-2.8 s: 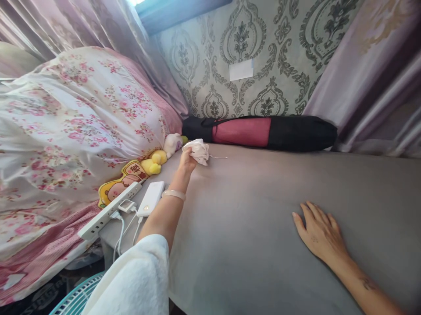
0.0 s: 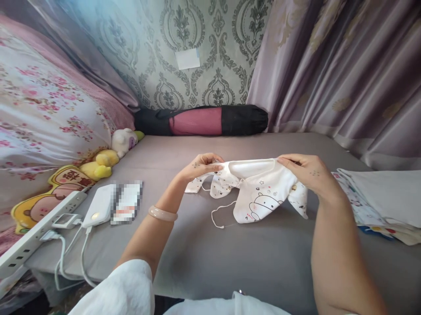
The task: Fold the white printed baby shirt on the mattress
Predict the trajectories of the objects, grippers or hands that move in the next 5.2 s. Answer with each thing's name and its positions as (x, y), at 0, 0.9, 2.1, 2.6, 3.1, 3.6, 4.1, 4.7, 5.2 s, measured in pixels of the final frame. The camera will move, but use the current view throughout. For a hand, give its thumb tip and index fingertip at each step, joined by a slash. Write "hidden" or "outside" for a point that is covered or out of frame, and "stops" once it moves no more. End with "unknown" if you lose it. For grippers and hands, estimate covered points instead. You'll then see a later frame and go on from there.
white printed baby shirt: (249, 186) (242, 204) (236, 163) (244, 153) (248, 150) (247, 165) (238, 163) (241, 152) (237, 208)
left hand: (223, 168)/(224, 165) (204, 174)/(202, 171) (209, 130)/(206, 133) (213, 129)/(208, 129) (212, 125)/(209, 126) (217, 136)/(212, 140) (212, 124)/(207, 127) (205, 126)/(205, 126) (191, 146)/(191, 147)
right hand: (278, 160)/(275, 160) (288, 155)/(284, 157) (293, 133)/(286, 136) (278, 129)/(279, 132) (279, 125)/(281, 128) (288, 138)/(282, 144) (278, 127)/(276, 133) (279, 126)/(277, 128) (287, 144)/(282, 147)

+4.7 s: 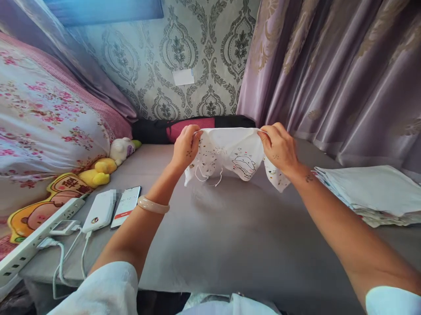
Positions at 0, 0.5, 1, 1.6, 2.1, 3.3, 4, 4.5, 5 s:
white printed baby shirt: (232, 153) (228, 195) (229, 202) (226, 191) (225, 188) (224, 184) stops
left hand: (200, 133)/(201, 133) (191, 147)/(190, 149) (207, 171)/(207, 172) (210, 163)/(207, 166) (208, 160)/(202, 165) (173, 174)/(179, 167) (195, 211)/(194, 193) (198, 201)/(198, 191) (185, 203)/(192, 194)
right hand: (259, 131)/(259, 133) (263, 143)/(262, 147) (245, 173)/(245, 175) (239, 164)/(240, 168) (240, 164)/(242, 166) (277, 172)/(275, 173) (258, 211)/(252, 194) (252, 204)/(250, 193) (258, 203)/(254, 197)

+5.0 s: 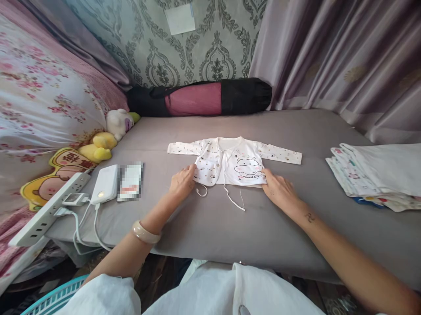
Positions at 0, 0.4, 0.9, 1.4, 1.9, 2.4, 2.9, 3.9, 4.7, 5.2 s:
left hand: (189, 180)/(195, 171) (210, 185)/(216, 177) (215, 178)/(215, 178) (223, 169)/(224, 172) (224, 169)/(228, 172) (221, 171)/(222, 169) (222, 169)/(221, 171) (221, 166)/(215, 157) (223, 170)/(219, 172) (221, 171)/(220, 173)
right hand: (267, 182)/(263, 176) (251, 183)/(249, 183) (231, 173)/(229, 171) (234, 159)/(231, 159) (224, 168)/(220, 167) (240, 166)/(245, 155) (222, 146)/(223, 149) (211, 144)/(209, 140) (231, 150)/(231, 149) (231, 146)/(228, 145)

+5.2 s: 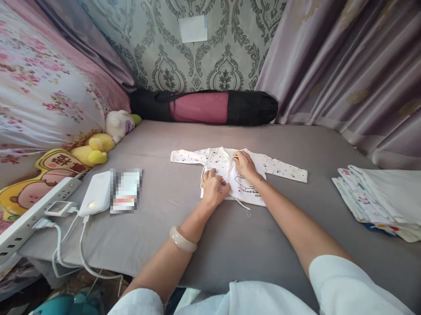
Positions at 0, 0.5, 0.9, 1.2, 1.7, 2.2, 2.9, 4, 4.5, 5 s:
left hand: (226, 185)/(224, 186) (239, 188)/(235, 175) (239, 189)/(235, 176) (232, 180)/(226, 169) (232, 183)/(225, 170) (232, 182)/(229, 169) (230, 192)/(223, 176) (253, 169)/(257, 166) (263, 168)/(262, 160) (265, 168)/(262, 157)
right hand: (236, 158)/(233, 156) (240, 170)/(243, 161) (242, 153)/(244, 148) (227, 147)/(224, 147) (222, 146)/(220, 147) (239, 170)/(239, 161) (248, 185)/(250, 173) (298, 170)/(299, 168) (299, 157)/(296, 157) (297, 142)/(295, 141)

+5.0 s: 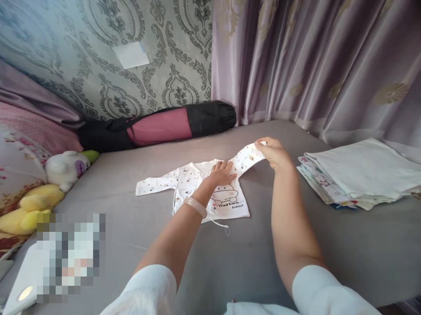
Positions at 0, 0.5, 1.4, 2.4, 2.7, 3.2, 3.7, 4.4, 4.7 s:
left hand: (236, 174)/(232, 163) (229, 172)/(228, 163) (193, 180)/(196, 169) (193, 182)/(201, 175) (193, 182)/(201, 175) (180, 177)/(184, 170) (138, 186)/(135, 185) (141, 183)/(137, 184) (135, 171)/(133, 172)
right hand: (255, 144)/(253, 143) (234, 148)/(233, 148) (210, 163)/(209, 162) (215, 171)/(224, 162) (220, 168)/(231, 160) (196, 174)/(201, 166) (195, 173)/(200, 165) (179, 179)/(181, 168) (179, 180)/(178, 169)

